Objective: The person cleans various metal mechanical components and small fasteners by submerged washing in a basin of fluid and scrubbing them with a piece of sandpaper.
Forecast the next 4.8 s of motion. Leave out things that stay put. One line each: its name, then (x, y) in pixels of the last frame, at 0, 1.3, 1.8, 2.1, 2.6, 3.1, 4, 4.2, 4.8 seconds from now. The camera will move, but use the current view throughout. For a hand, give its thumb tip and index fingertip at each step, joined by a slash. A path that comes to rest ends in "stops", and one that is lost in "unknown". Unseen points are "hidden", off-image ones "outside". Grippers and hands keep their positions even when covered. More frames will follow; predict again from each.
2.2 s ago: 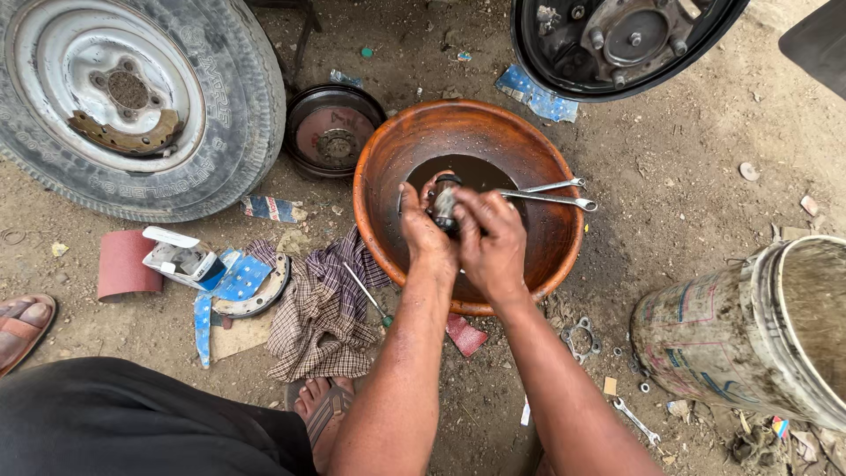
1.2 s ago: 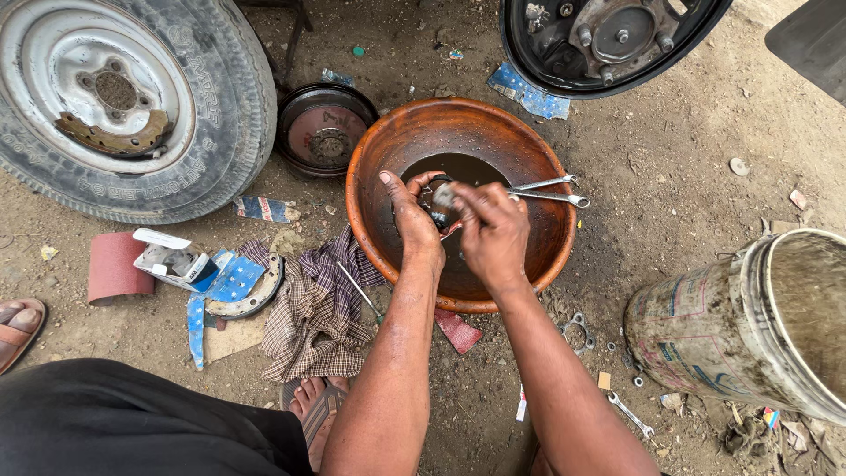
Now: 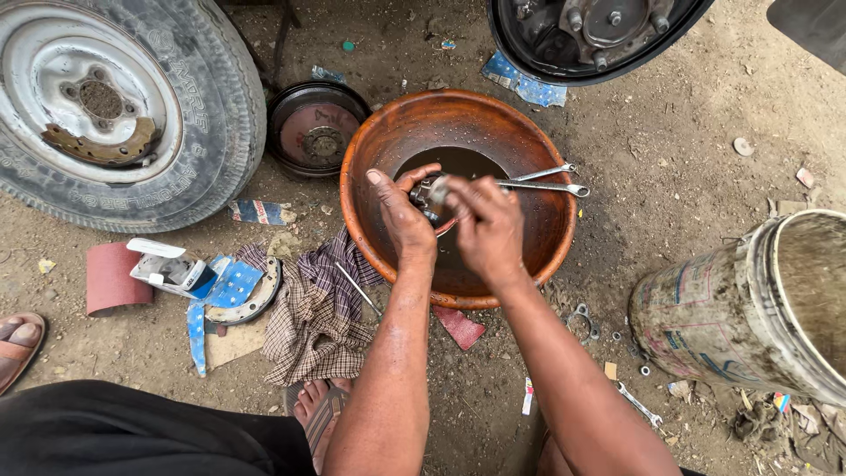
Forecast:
dark metal brake wheel cylinder: (427, 197) (447, 204) (447, 211) (450, 204) (434, 201) (428, 197) (464, 196) (468, 204) (464, 196)
small flat metal scraper blade: (439, 190) (458, 169) (449, 183) (444, 169) (432, 177) (494, 182) (476, 180) (482, 188) (485, 190)
left hand: (369, 176)/(434, 169) (416, 173)/(449, 171) (425, 172)/(444, 163) (443, 177)/(433, 142) (439, 187)/(408, 141) (422, 171)/(437, 153) (426, 170)/(470, 175) (429, 174)/(469, 178) (431, 161)/(476, 166)
right hand: (449, 190)/(448, 174) (470, 179)/(473, 160) (462, 200)/(459, 180) (462, 191)/(460, 169) (452, 198)/(444, 175) (506, 197)/(508, 185) (488, 193)/(489, 179) (490, 195)/(488, 183) (489, 198)/(492, 186)

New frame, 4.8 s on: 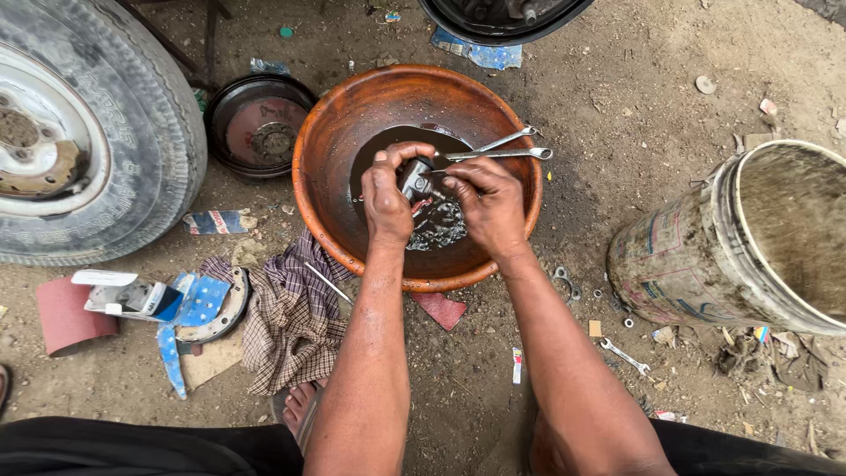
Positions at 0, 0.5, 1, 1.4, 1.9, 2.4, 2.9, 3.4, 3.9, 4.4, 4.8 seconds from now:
dark metal brake wheel cylinder: (416, 181) (405, 178) (411, 175) (432, 173) (433, 180) (425, 180) (378, 205) (384, 185) (392, 196) (439, 126) (423, 206)
small flat metal scraper blade: (438, 172) (438, 165) (441, 189) (437, 184) (431, 176) (424, 167) (481, 175) hidden hidden hidden hidden
left hand: (375, 150)/(424, 149) (369, 156)/(407, 144) (389, 148)/(404, 138) (399, 152)/(434, 139) (388, 156)/(432, 148) (381, 162)/(421, 151) (345, 182)/(369, 173) (394, 186)/(386, 165) (407, 216)/(396, 175) (460, 157)/(438, 105) (422, 208)/(407, 184)
right hand: (443, 179)/(444, 167) (446, 175)/(447, 165) (440, 206)/(433, 198) (445, 177)/(436, 158) (451, 175)/(434, 162) (439, 184)/(430, 173) (466, 180)/(463, 192) (449, 154)/(445, 167) (432, 176)/(421, 199) (448, 160)/(448, 107) (445, 225)/(445, 189)

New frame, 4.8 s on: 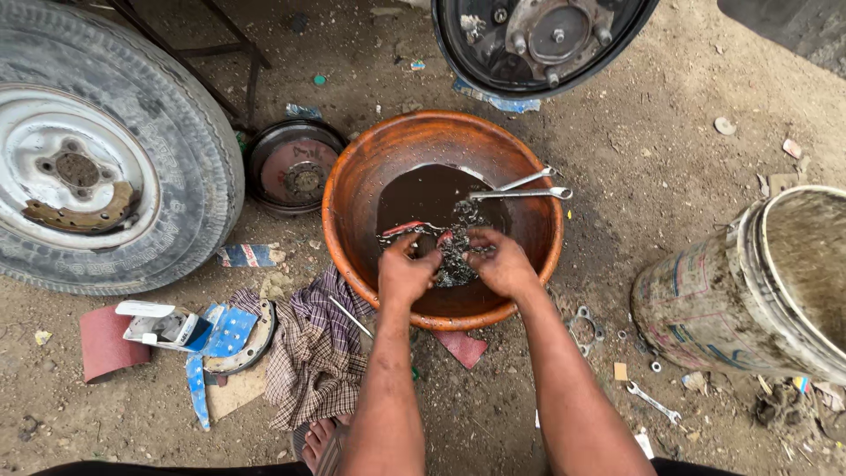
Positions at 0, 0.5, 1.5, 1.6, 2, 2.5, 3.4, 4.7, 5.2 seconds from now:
dark metal brake wheel cylinder: (443, 247) (457, 234) (245, 317) (244, 324) (237, 338) stops
silver metal brake adjuster lever: hidden hidden hidden hidden hidden hidden (426, 213) (412, 242) (431, 226)
left hand: (441, 247)/(427, 224) (450, 229)/(456, 208) (264, 329)/(234, 318) (260, 325)/(223, 332) (300, 253)/(285, 233) (324, 225)/(317, 207) (431, 231)/(433, 224) (419, 257)/(399, 222) (407, 221)/(419, 203)
right hand: (463, 264)/(464, 229) (473, 217)/(462, 222) (457, 274)/(469, 259) (458, 274)/(470, 260) (463, 269)/(482, 240) (395, 270)/(404, 245) (501, 249)/(519, 269) (461, 268)/(450, 227) (437, 271)/(429, 249)

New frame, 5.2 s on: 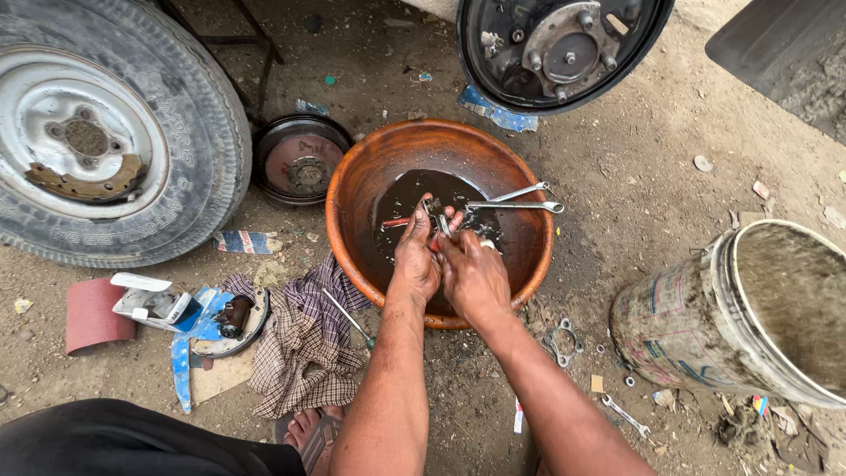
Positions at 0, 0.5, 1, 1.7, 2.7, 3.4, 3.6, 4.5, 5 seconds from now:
silver metal brake adjuster lever: (439, 219) (448, 227) (446, 217) (452, 235) (405, 242) (398, 244) (393, 241) (438, 246) (428, 246)
wet folded red sandpaper piece: (439, 244) (439, 244) (439, 244) (439, 244) (439, 244) (439, 244) (439, 244) (461, 259) (440, 262)
left hand: (418, 212)/(428, 198) (443, 208)/(459, 193) (427, 198)/(446, 187) (445, 200)/(460, 189) (384, 221)/(396, 208) (374, 225)/(385, 212) (370, 225)/(380, 210) (430, 235)/(441, 224) (418, 235)/(430, 225)
right hand: (446, 259)/(440, 238) (458, 232)/(456, 213) (456, 245)/(448, 228) (461, 224)/(462, 208) (441, 283)/(447, 258) (431, 303)/(442, 296) (428, 334)/(433, 313) (445, 249)/(452, 253) (439, 256)/(444, 258)

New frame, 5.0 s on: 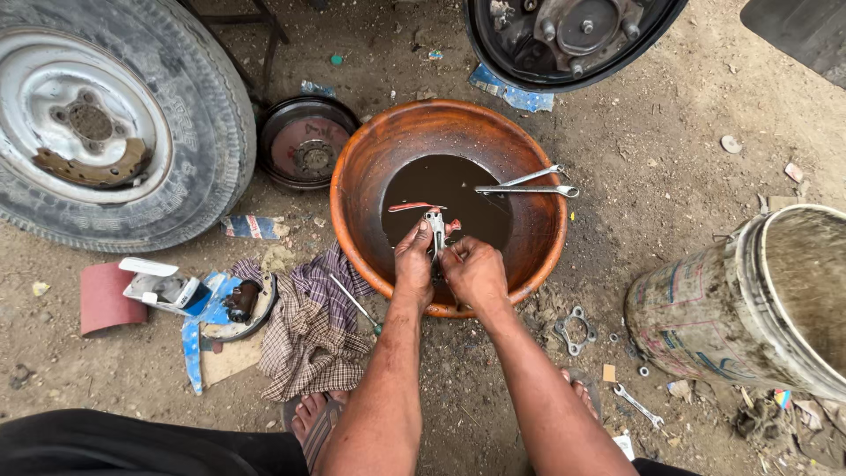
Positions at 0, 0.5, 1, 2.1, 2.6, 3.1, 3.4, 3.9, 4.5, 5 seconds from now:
silver metal brake adjuster lever: (436, 234) (451, 244) (451, 250) (454, 261) (436, 235) (417, 242) (413, 214) (433, 212) (447, 218) (430, 202)
wet folded red sandpaper piece: (448, 251) (472, 230) (463, 269) (466, 245) (440, 279) (445, 251) (430, 250) (439, 244) (455, 214) (434, 230)
left hand: (426, 222)/(439, 212) (443, 229)/(454, 222) (435, 226)/(460, 220) (445, 222)/(464, 238) (421, 220)/(437, 212) (388, 218)/(403, 200) (386, 204)/(400, 181) (391, 196)/(438, 183) (432, 189)/(461, 176) (402, 187)/(437, 171)
right hand: (447, 245)/(453, 247) (453, 221)/(464, 227) (454, 237)/(464, 242) (459, 229)/(477, 215) (430, 261)/(452, 268) (461, 261)/(463, 241) (433, 239)/(438, 242) (430, 232)/(440, 228) (440, 218)/(454, 216) (436, 221)/(450, 221)

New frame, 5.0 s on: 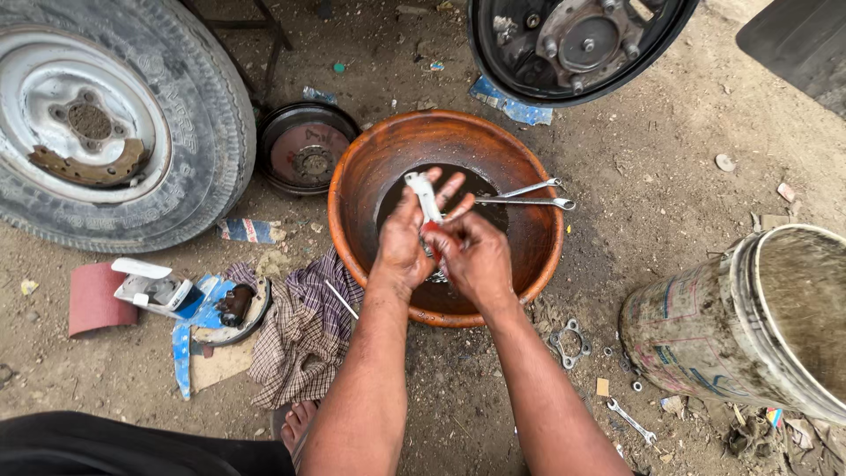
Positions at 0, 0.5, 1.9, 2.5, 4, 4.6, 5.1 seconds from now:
silver metal brake adjuster lever: (428, 206) (442, 201) (441, 198) (448, 192) (414, 218) (408, 199) (462, 222)
wet folded red sandpaper piece: (432, 234) (462, 193) (471, 250) (470, 220) hidden (438, 257) (471, 220)
left hand: (401, 191)/(436, 176) (427, 190)/(466, 181) (415, 168)/(461, 171) (432, 183)/(464, 171) (403, 199)/(424, 194) (406, 195)/(421, 184) (442, 198)/(476, 195)
right hand: (434, 225)/(448, 226) (449, 192)/(468, 197) (456, 220)/(461, 216) (461, 211)/(469, 202) (454, 267)/(461, 259) (426, 235)/(434, 233) (453, 213)/(470, 214)

